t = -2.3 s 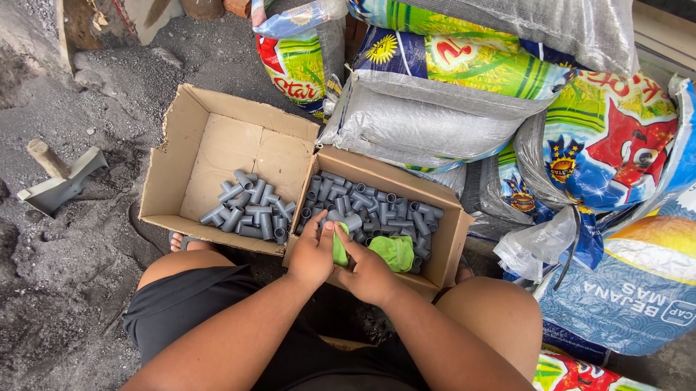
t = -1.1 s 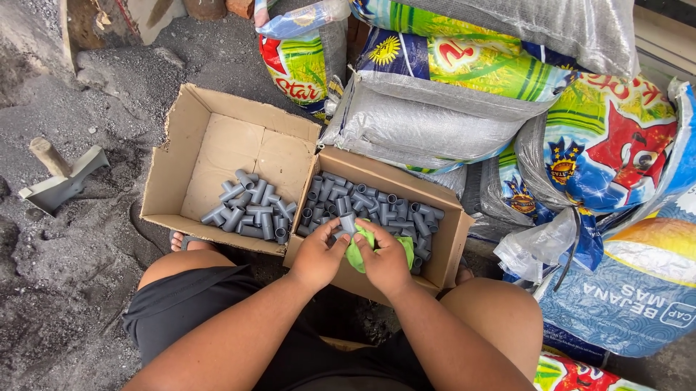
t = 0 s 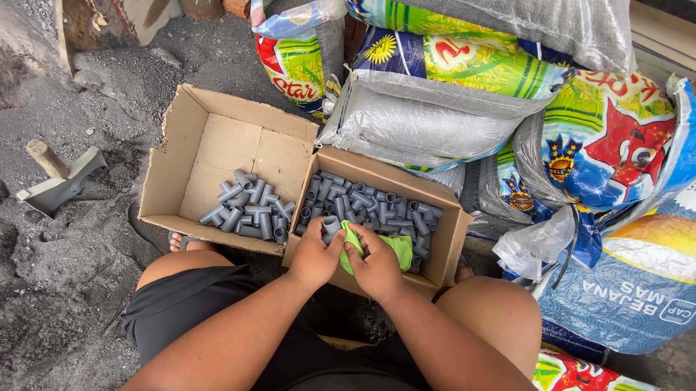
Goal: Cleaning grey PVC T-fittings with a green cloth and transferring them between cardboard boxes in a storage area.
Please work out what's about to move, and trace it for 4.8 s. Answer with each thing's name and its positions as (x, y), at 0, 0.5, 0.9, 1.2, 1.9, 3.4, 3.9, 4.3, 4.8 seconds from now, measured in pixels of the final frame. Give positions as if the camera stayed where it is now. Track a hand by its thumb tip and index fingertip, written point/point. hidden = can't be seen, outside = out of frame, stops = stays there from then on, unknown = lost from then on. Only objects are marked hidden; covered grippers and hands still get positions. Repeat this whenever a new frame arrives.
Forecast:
right hand: (351, 246)/(352, 225) (343, 249)/(346, 224) (342, 257)/(345, 224) (343, 256)/(346, 226) (345, 250)/(345, 225) (358, 238)/(360, 232) (361, 239)/(362, 234) (352, 244)/(353, 236) (353, 246)/(355, 235)

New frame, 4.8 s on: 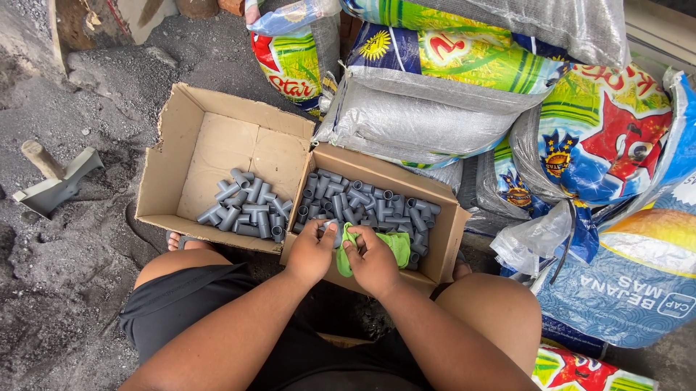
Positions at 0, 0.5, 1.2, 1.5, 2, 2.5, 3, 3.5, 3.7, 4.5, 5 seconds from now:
grey PVC T-fitting: (334, 229) (337, 231) (336, 228) (340, 231) (340, 224) (357, 219) (350, 229) (362, 228) (369, 224) (359, 241) (350, 232)
green cloth: (346, 251) (348, 250) (343, 254) (351, 251) (347, 251) (352, 251) (355, 246) (369, 247) (378, 241) (377, 235) (369, 240)
left hand: (332, 226)/(331, 227) (332, 226)/(332, 227) (337, 227)/(335, 223) (337, 226)/(336, 225) (338, 226)/(334, 216) (346, 227)/(344, 206) (347, 224)/(355, 214) (367, 223)/(372, 222) (367, 224)/(370, 221) (356, 226)/(364, 261) (359, 225)/(358, 226)
right hand: (350, 243)/(352, 232) (355, 237)/(356, 230) (343, 246)/(343, 240) (358, 239)/(358, 234) (350, 243)/(350, 237) (352, 244)/(357, 239) (352, 245)/(353, 233) (367, 237)/(366, 229) (377, 230)/(381, 224) (378, 235)/(377, 229) (364, 243)/(367, 232)

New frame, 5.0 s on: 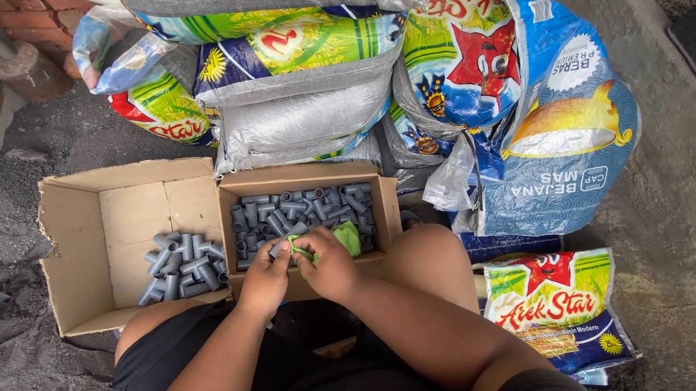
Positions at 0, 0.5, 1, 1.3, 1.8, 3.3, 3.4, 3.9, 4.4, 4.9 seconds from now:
green cloth: (300, 249) (292, 258) (298, 258) (293, 265) (297, 261) (293, 264) stops
left hand: (283, 240)/(286, 240) (279, 243)/(284, 246) (282, 245)/(283, 248) (281, 244)/(282, 245) (285, 247)/(286, 247) (284, 251)/(282, 246) (285, 251)/(282, 246) (281, 253)/(279, 241) (285, 254)/(280, 239) (287, 260)/(278, 237)
right hand: (297, 254)/(295, 242) (290, 257)/(289, 246) (299, 245)/(291, 235) (295, 253)/(285, 241) (300, 246)/(291, 234) (292, 254)/(286, 243) (291, 255)/(286, 243) (292, 255)/(287, 245) (295, 251)/(288, 242) (295, 255)/(279, 245)

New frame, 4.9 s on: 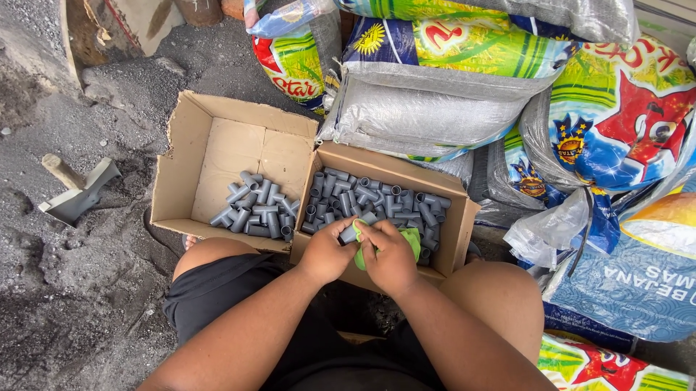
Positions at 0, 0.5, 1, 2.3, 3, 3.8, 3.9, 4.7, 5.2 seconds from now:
left hand: (359, 240)/(356, 216) (364, 241)/(360, 219) (363, 241)/(358, 222) (364, 236)/(363, 216) (366, 236)/(367, 216) (358, 223)/(357, 221) (360, 224)/(357, 221) (370, 234)/(356, 227) (369, 234)/(358, 227)

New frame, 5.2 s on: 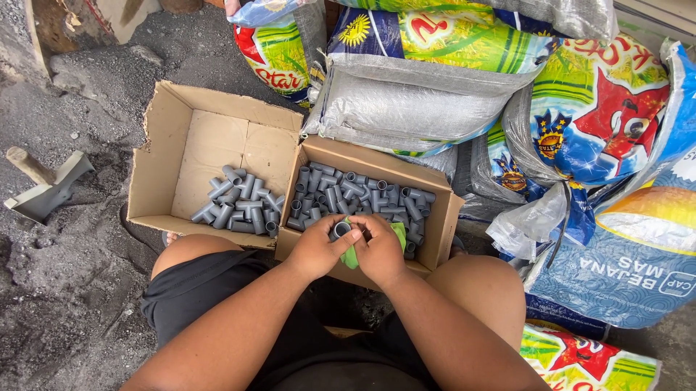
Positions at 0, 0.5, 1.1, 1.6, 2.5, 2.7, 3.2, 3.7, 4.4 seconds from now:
grey PVC T-fitting: (343, 230) (331, 223) (330, 224) (333, 219) (334, 223) (334, 222) (330, 220) (331, 221) (337, 224)
left hand: (355, 229)/(345, 221) (342, 219)/(338, 227) (336, 212)/(333, 221) (348, 225)/(336, 220) (340, 218)/(336, 221) (339, 218)/(335, 222) (336, 217)/(335, 221) (338, 215)/(337, 220) (343, 219)/(337, 219)
right hand: (356, 228)/(350, 220) (347, 234)/(345, 232) (341, 235)/(341, 229) (352, 226)/(353, 221) (347, 232)/(348, 227) (345, 233)/(346, 228) (345, 231)/(345, 226) (347, 230)/(345, 224) (355, 223)/(355, 218)

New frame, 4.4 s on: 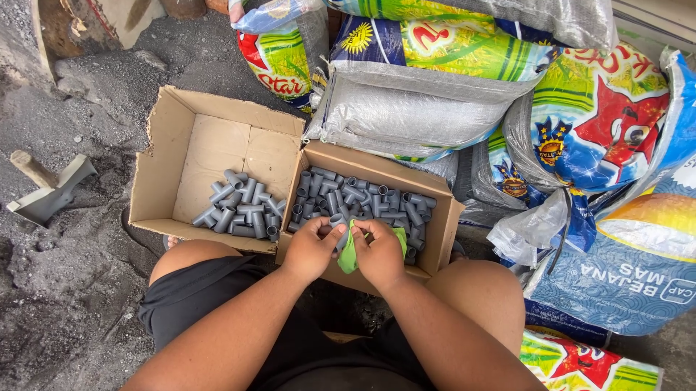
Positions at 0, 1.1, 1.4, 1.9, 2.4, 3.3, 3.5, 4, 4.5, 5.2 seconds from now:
left hand: (344, 226)/(338, 226) (338, 223)/(334, 222) (338, 226)/(338, 225) (349, 242)/(342, 219) (345, 240)/(339, 220) (333, 227)/(334, 223) (343, 230)/(340, 219) (345, 230)/(341, 216) (343, 225)/(344, 214) (340, 225)/(342, 215)
right hand: (356, 229)/(356, 225) (343, 240)/(344, 234) (351, 234)/(350, 228) (349, 236)/(346, 225) (348, 236)/(340, 228) (343, 237)/(343, 228) (355, 233)/(355, 217) (351, 239)/(349, 228) (347, 237)/(348, 221) (352, 230)/(349, 223)

